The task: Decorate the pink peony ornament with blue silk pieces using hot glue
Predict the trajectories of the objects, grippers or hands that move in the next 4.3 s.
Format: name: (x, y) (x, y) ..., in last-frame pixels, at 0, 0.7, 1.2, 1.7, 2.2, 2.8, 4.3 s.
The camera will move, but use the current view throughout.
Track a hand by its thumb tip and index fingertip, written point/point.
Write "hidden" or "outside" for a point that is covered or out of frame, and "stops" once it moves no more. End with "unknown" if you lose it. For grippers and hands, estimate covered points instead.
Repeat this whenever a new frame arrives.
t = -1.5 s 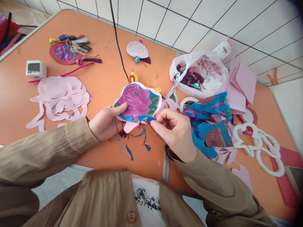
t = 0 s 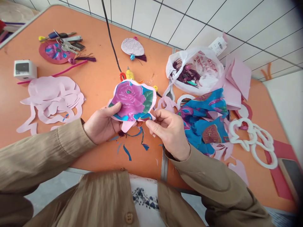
pink peony ornament: (133, 102) (133, 102) (134, 103) (134, 104) (134, 106) (132, 104) (123, 100)
small blue silk piece: (143, 116) (143, 118) (145, 120) (142, 121) (141, 123) (141, 122) (139, 116)
left hand: (124, 101)/(133, 102) (126, 102)/(133, 109) (137, 116)/(133, 120) (141, 124)/(127, 127) (141, 124)/(128, 127) (136, 122)/(130, 118) (129, 109)/(124, 109)
right hand: (145, 121)/(151, 124) (146, 120)/(149, 124) (146, 122)/(150, 129) (145, 123)/(147, 128) (142, 122)/(148, 130) (153, 113)/(148, 131) (142, 116)/(145, 122)

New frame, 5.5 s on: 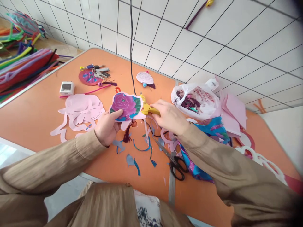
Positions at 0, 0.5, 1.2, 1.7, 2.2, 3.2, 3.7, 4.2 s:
pink peony ornament: (126, 107) (121, 102) (123, 102) (125, 102) (127, 103) (123, 103) (123, 99) (123, 99)
yellow hot glue gun: (148, 108) (150, 103) (172, 125) (162, 126) (166, 128) (158, 128) stops
left hand: (123, 110)/(124, 111) (119, 104)/(121, 107) (123, 104)/(124, 106) (124, 106)/(124, 110) (127, 106)/(128, 106) (120, 108)/(126, 107) (120, 103)/(125, 103) (119, 103)/(127, 104)
right hand: (155, 113)/(149, 110) (155, 108)/(152, 103) (160, 134)/(165, 133) (154, 136)/(162, 134) (155, 137)/(167, 137) unknown

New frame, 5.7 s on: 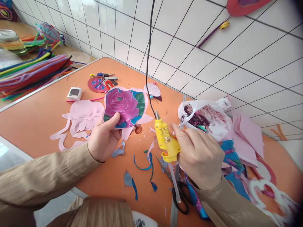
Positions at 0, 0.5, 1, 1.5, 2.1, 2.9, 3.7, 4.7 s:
pink peony ornament: (125, 107) (103, 89) (114, 97) (126, 99) (137, 112) (140, 129) (143, 130) (143, 131)
yellow hot glue gun: (166, 139) (171, 107) (142, 110) (149, 109) (149, 108) stops
small blue silk piece: (127, 179) (127, 179) (127, 179) (127, 179) (127, 178) (160, 150) (157, 145) (155, 146)
left hand: (124, 110)/(128, 113) (99, 97)/(106, 93) (110, 104)/(117, 100) (117, 108)/(127, 99) (127, 117)/(135, 120) (137, 131)/(139, 132) (139, 132)/(142, 140) (139, 133)/(142, 140)
right hand: (177, 132)/(172, 125) (176, 109)/(174, 100) (151, 112)/(143, 98) (155, 115)/(149, 110) (134, 176)/(135, 184) (165, 148)/(167, 162) (165, 146)/(168, 163) (162, 151)/(162, 159)

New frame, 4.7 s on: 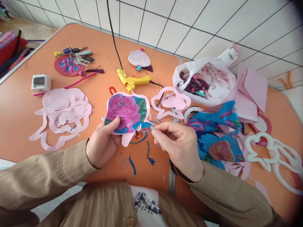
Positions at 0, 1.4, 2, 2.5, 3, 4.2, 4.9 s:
left hand: (123, 116)/(127, 122) (123, 115)/(130, 114) (123, 115)/(130, 116) stops
right hand: (151, 130)/(152, 138) (151, 129)/(159, 140) (152, 128)/(158, 139) (153, 125)/(159, 140) (158, 123)/(158, 129) (147, 132)/(147, 127) (147, 129)/(150, 133)

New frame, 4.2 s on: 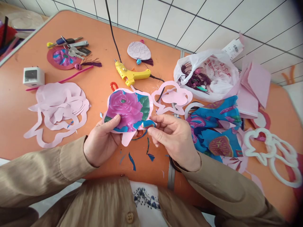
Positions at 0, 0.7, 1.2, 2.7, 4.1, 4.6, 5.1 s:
pink peony ornament: (129, 110) (130, 111) (132, 113) (139, 121) (134, 116) stops
small blue silk piece: (145, 124) (144, 127) (144, 128) (142, 136) (143, 134) (145, 131) (145, 130)
left hand: (124, 113)/(129, 113) (125, 113)/(129, 114) (126, 113)/(131, 111) (142, 137)/(137, 131) (124, 115)/(119, 95) (135, 121)/(129, 124) (137, 125)/(132, 125)
right hand: (147, 129)/(147, 123) (147, 126)/(151, 129) (148, 126)/(153, 135) (137, 139)/(142, 139) (146, 132)/(143, 134) (149, 127)/(147, 138) (148, 126)/(148, 136)

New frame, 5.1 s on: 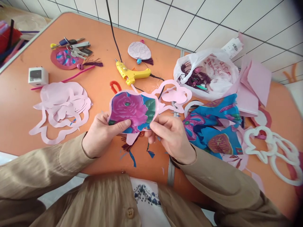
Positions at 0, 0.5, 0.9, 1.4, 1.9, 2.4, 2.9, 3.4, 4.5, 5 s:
pink peony ornament: (133, 112) (131, 111) (128, 107) (131, 110) (136, 110) (137, 108) (138, 108) (160, 103) (128, 119) (128, 119)
small blue silk piece: (144, 126) (147, 124) (144, 120) (145, 123) (146, 125) (146, 125) (145, 125) (167, 128) (139, 131) (139, 131)
left hand: (137, 121)/(133, 122) (137, 121)/(133, 121) (134, 116)/(130, 115) (138, 123)/(132, 119) (136, 117)/(134, 122) (141, 130)/(132, 122) (141, 131)/(132, 126) (81, 69)/(119, 96) (112, 100)/(110, 92) (109, 124)/(100, 128)
right hand: (147, 122)/(148, 132) (143, 124)/(152, 134) (150, 119)/(155, 131) (144, 123)/(151, 130) (147, 121)/(153, 128) (144, 127)/(150, 130) (144, 127)/(150, 132) (161, 129)/(168, 138) (211, 131)/(207, 133) (214, 125)/(209, 129)

